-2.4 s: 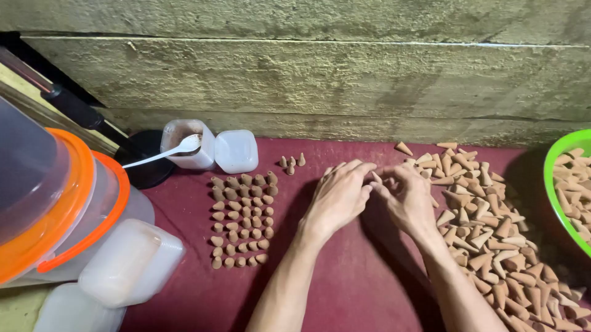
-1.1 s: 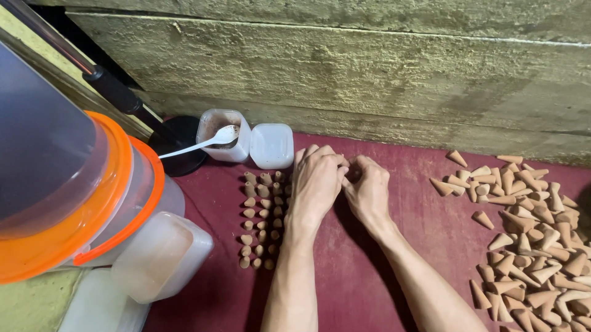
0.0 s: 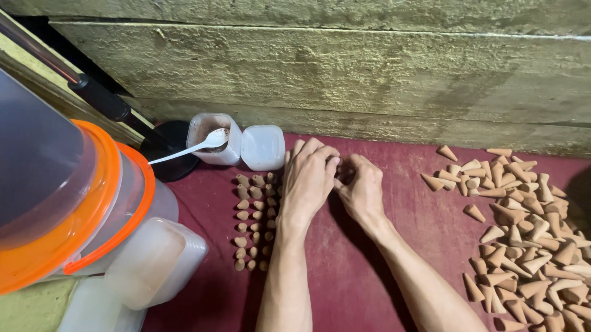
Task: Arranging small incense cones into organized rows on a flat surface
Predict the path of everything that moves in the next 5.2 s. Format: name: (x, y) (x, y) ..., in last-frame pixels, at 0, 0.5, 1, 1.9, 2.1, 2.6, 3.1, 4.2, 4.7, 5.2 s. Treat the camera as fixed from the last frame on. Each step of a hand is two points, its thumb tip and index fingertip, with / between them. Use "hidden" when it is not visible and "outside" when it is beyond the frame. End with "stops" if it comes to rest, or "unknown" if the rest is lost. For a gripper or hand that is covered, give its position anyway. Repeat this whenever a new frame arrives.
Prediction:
small tan incense cone: hidden hidden hidden (408, 183) (377, 180) hidden hidden hidden (343, 159) (343, 159)
left hand: (336, 163)/(337, 159) (401, 174)/(406, 165) (429, 221)/(448, 193) (404, 182)/(409, 178) (374, 176)/(379, 176) (334, 163)/(349, 156) (327, 173)/(343, 154) (357, 168)/(376, 150) (470, 219)/(481, 195) (472, 191)/(472, 178)
right hand: (328, 182)/(340, 170) (412, 181)/(415, 171) (442, 191)/(441, 182) (410, 195)/(407, 179) (377, 190)/(377, 176) (344, 167)/(343, 156) (336, 164)/(341, 155) (359, 178)/(361, 157) (483, 209)/(490, 192) (475, 192)/(478, 176)

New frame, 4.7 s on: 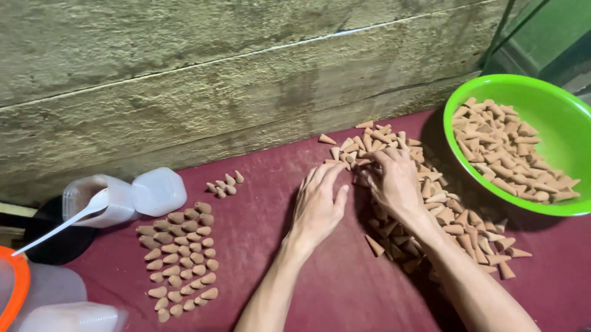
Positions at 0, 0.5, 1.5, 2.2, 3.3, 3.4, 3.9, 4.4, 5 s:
left hand: (345, 188)/(346, 166) (353, 163)/(350, 152) (252, 200)/(247, 187) (247, 215)/(233, 190) (242, 215)/(224, 191) (241, 215)/(222, 190) (238, 216)/(219, 192) (235, 216)/(217, 194) (233, 216)/(214, 194)
right hand: (366, 175)/(365, 159) (360, 163)/(357, 149) (252, 189)/(250, 172) (245, 193)/(231, 181) (256, 184)/(247, 169) (249, 174)/(247, 158) (242, 172)/(241, 160) (237, 181)/(234, 170) (238, 185)/(231, 171)

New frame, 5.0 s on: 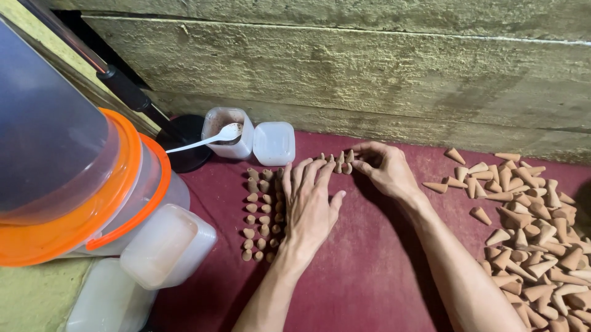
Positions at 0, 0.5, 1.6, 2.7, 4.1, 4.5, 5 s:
left hand: (342, 195)/(333, 166) (336, 193)/(325, 165) (328, 196)/(312, 157) (317, 195)/(293, 150) (282, 158)/(279, 150) stops
right hand: (351, 166)/(348, 150) (351, 164)/(346, 153) (353, 165)/(348, 153) (323, 161)/(330, 153) (343, 158)/(338, 150) (332, 162)/(331, 155) (324, 163)/(322, 155)

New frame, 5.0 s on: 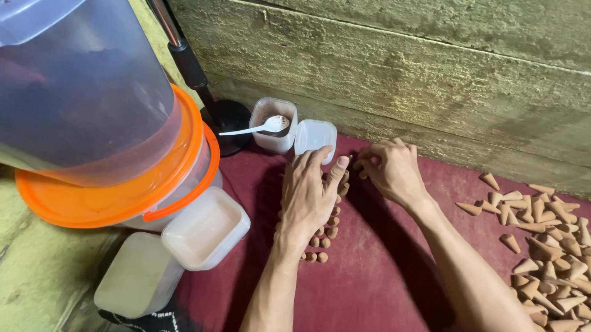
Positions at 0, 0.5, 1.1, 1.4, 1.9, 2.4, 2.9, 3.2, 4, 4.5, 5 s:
right hand: (362, 167)/(361, 160) (358, 170)/(359, 158) (374, 173)/(374, 165) (367, 175)/(371, 169) (369, 169)/(373, 162) (363, 170)/(366, 160) (361, 165)/(361, 158) (362, 166)/(362, 158) (360, 167)/(361, 159) (354, 167)/(357, 154) (353, 162)/(354, 153)

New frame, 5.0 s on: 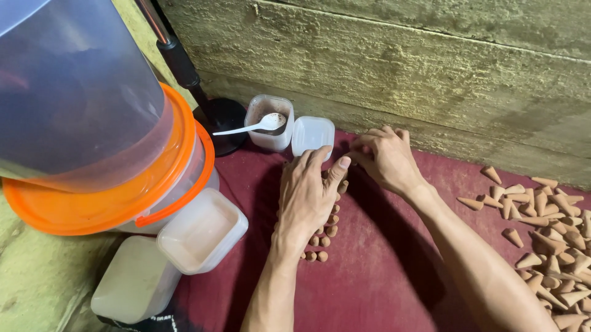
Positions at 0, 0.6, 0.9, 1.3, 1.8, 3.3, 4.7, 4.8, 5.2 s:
right hand: (351, 159)/(353, 150) (376, 176)/(380, 166) (370, 175)/(373, 168) (358, 170)/(360, 164) (358, 169)/(360, 163) (378, 176)/(387, 174) (391, 167)/(398, 150) (390, 167)/(394, 157) (388, 168)/(391, 161)

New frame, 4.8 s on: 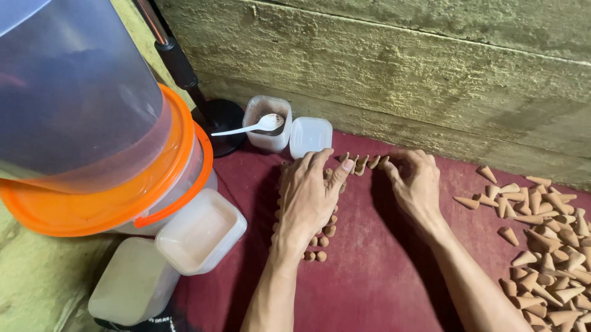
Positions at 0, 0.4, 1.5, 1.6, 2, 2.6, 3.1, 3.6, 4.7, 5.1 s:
small tan incense cone: (383, 163) (385, 163) (371, 171) (371, 171) (371, 171) (371, 171) (371, 171) (371, 171) hidden hidden
small tan incense cone: hidden hidden hidden hidden hidden hidden hidden (461, 189) (361, 175) (359, 176)
left hand: (350, 161)/(331, 151) (349, 161)/(332, 152) (350, 160)/(331, 152) (348, 160)/(331, 151) (352, 162)/(335, 151) (437, 215)/(431, 197) (491, 226)/(490, 210) (445, 215)/(461, 184) (385, 232)/(363, 186) (381, 229)/(361, 185)
right hand: (387, 167)/(391, 157) (385, 168)/(388, 161) (376, 182)/(378, 155) (374, 180)/(375, 155) (376, 182)/(378, 156) (486, 197)/(490, 187) (486, 190)/(489, 188) (464, 198)/(460, 187) (365, 183)/(364, 174) (363, 184)/(360, 173)

